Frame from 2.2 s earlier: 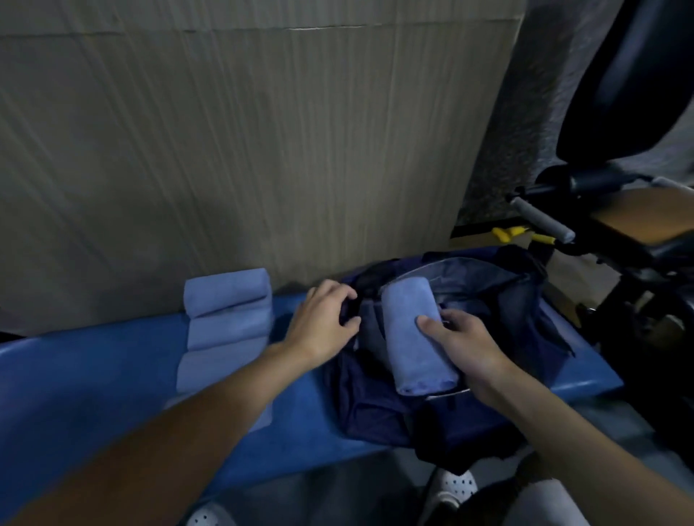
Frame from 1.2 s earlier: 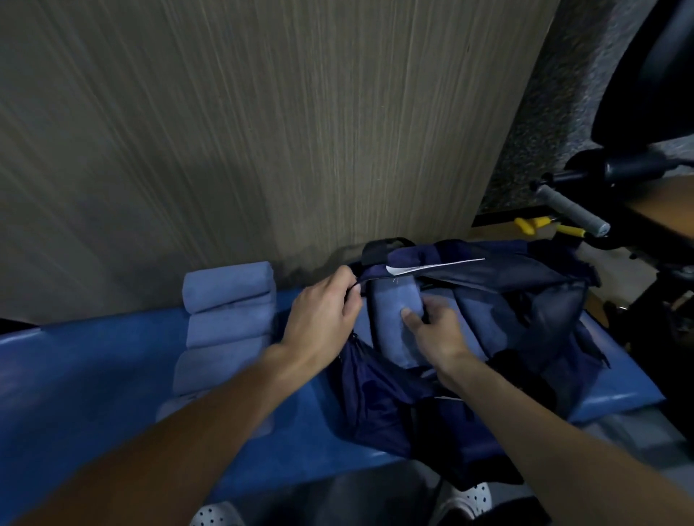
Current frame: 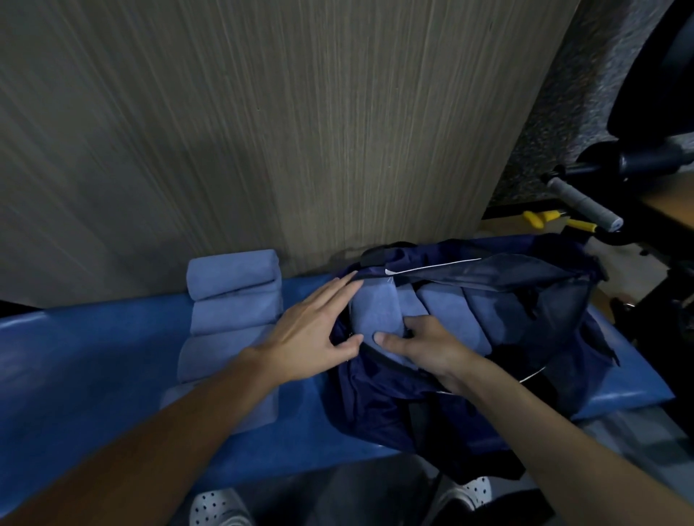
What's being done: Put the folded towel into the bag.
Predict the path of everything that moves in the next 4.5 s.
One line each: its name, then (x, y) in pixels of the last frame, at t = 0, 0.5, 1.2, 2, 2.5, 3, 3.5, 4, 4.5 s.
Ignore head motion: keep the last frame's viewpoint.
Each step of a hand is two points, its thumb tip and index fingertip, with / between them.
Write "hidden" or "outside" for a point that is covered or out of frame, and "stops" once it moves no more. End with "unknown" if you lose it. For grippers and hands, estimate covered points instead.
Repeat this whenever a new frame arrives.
folded blue towel: (378, 314) (373, 312) (377, 313) (388, 330) stops
folded blue towel: (239, 407) (239, 407) (239, 407) (239, 407) (99, 463) (137, 377) (483, 349) (445, 319) (434, 319)
left hand: (363, 335)/(359, 273) (366, 353)/(357, 274) (354, 343)/(355, 287) (218, 377)/(220, 351) (220, 416)/(209, 393) (238, 335)/(231, 304) (399, 301)/(407, 284) (385, 283)/(420, 236) (406, 316)/(409, 245)
right hand: (374, 334)/(379, 334) (367, 344)/(390, 302) (374, 312)/(379, 292) (232, 383)/(264, 352) (235, 401)/(260, 368) (236, 316)/(272, 307) (476, 303)/(472, 324) (442, 292)/(440, 303) (422, 302)/(430, 300)

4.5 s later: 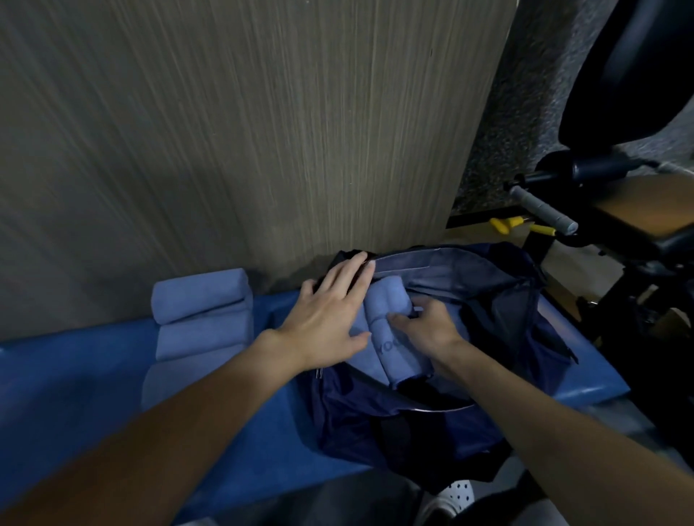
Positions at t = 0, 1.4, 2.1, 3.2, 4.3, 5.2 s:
folded blue towel: (396, 331) (381, 326) (393, 336) stops
folded blue towel: (186, 376) (186, 376) (200, 378) (432, 318) (436, 326) (431, 318)
left hand: (371, 329)/(370, 259) (328, 344)/(330, 296) (203, 384)/(200, 363) (382, 283)/(392, 277) (373, 299)/(404, 256) (374, 314)/(397, 269)
right hand: (388, 314)/(396, 311) (352, 331)/(361, 310) (216, 365)/(214, 352) (431, 283)/(427, 294) (434, 305)/(449, 296) (424, 333)/(431, 313)

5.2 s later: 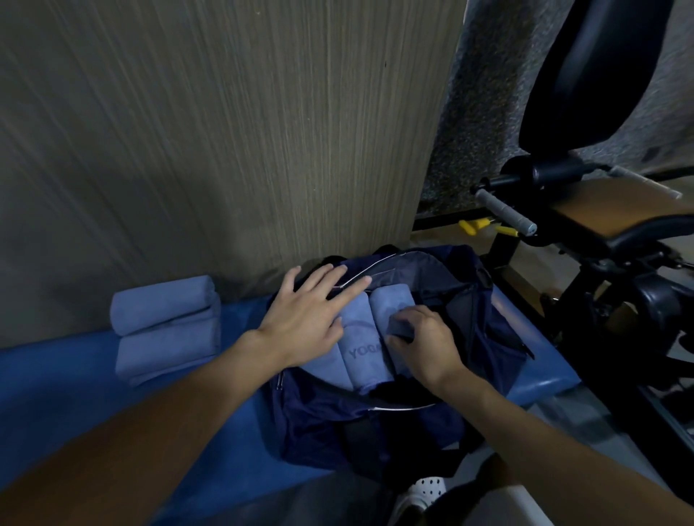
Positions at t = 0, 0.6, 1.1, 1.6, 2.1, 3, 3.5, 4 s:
folded blue towel: (395, 320) (409, 306) stops
folded blue towel: (163, 303) (163, 303) (175, 302) (151, 279) (333, 275) (425, 319) (438, 324) (435, 321)
left hand: (338, 318)/(360, 273) (153, 297)/(161, 290) (178, 308)/(169, 287) (170, 283)/(157, 265) (337, 238)/(340, 252) (417, 292)/(392, 280) (436, 297)/(417, 285) (437, 309)/(419, 291)
right hand: (388, 335)/(395, 315) (224, 305)/(217, 300) (187, 303)/(218, 305) (186, 275)/(193, 268) (342, 257)/(335, 251) (474, 306)/(483, 321) (478, 302)/(512, 276) (500, 268)/(500, 252)

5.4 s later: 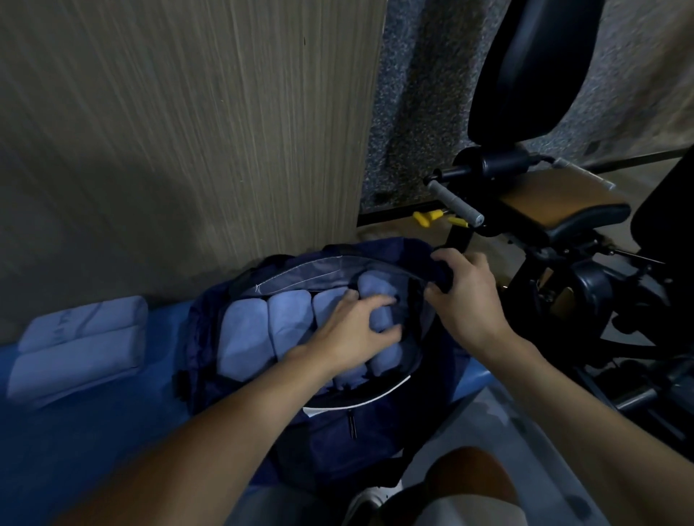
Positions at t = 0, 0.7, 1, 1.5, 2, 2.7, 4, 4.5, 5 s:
folded blue towel: (380, 320) (373, 310) (375, 321) (363, 325) (379, 320) (379, 320) hidden hidden hidden
folded blue towel: (76, 364) (76, 364) (76, 364) (76, 364) (76, 364) (84, 363) (186, 299) (302, 361) (281, 323)
left hand: (401, 328)/(395, 299) (364, 332)/(378, 302) (394, 340)/(380, 289) (383, 347)/(365, 288) (304, 311)/(305, 299) (59, 362)/(59, 348) (134, 289)/(136, 295) (230, 292)/(224, 297) (210, 268)/(208, 276)
right hand: (428, 282)/(431, 251) (439, 259)/(440, 239) (425, 275)/(432, 244) (405, 276)/(413, 270) (372, 269)/(389, 255) (98, 357)/(96, 351) (182, 289)/(204, 282) (305, 338)/(301, 346) (292, 304)/(285, 315)

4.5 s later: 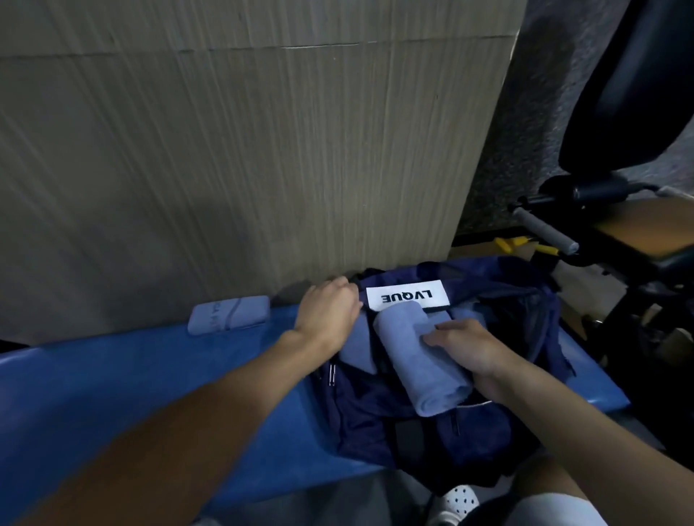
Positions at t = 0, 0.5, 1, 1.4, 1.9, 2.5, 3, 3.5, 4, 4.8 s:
folded blue towel: (421, 358) (399, 324) stops
folded blue towel: (229, 314) (229, 314) (229, 314) (229, 314) (229, 314) (243, 318) (242, 291) (447, 304) (468, 332) (460, 333)
left hand: (359, 294)/(352, 299) (354, 272)/(351, 278) (372, 356)/(356, 348) (359, 377)/(355, 378) (275, 310)/(287, 303) (238, 326)/(227, 307) (257, 282)/(257, 282) (396, 256)/(396, 259) (422, 250)/(417, 254) (340, 359)/(325, 355)
right hand: (426, 338)/(421, 345) (409, 309)/(403, 317) (400, 317)/(410, 312) (402, 332)/(411, 317) (324, 303)/(321, 292) (261, 327)/(256, 319) (251, 285)/(282, 270) (445, 290)/(433, 297) (462, 326)/(466, 324) (366, 360)/(362, 363)

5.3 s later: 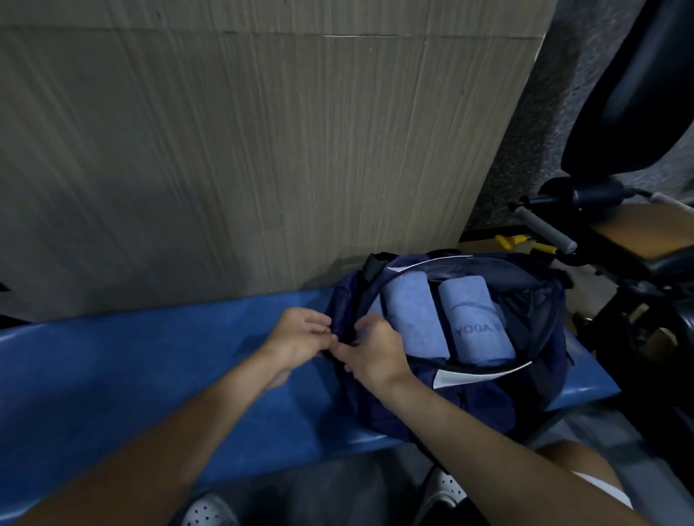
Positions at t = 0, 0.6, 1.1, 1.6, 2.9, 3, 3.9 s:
navy duffel bag: (447, 349) (449, 347) (452, 345) (449, 345) (383, 350) (381, 349) (263, 354)
left hand: (335, 339)/(332, 323) (332, 334)/(337, 320) (341, 325)/(340, 335) (383, 335)/(374, 308) (305, 325)/(298, 307) (294, 312)/(285, 312) (150, 292)/(152, 291)
right hand: (327, 340)/(352, 328) (343, 340)/(346, 331) (366, 317)/(360, 309) (404, 295)/(404, 283) (465, 301)/(457, 287) (465, 292)/(466, 295) (355, 257)/(359, 269)

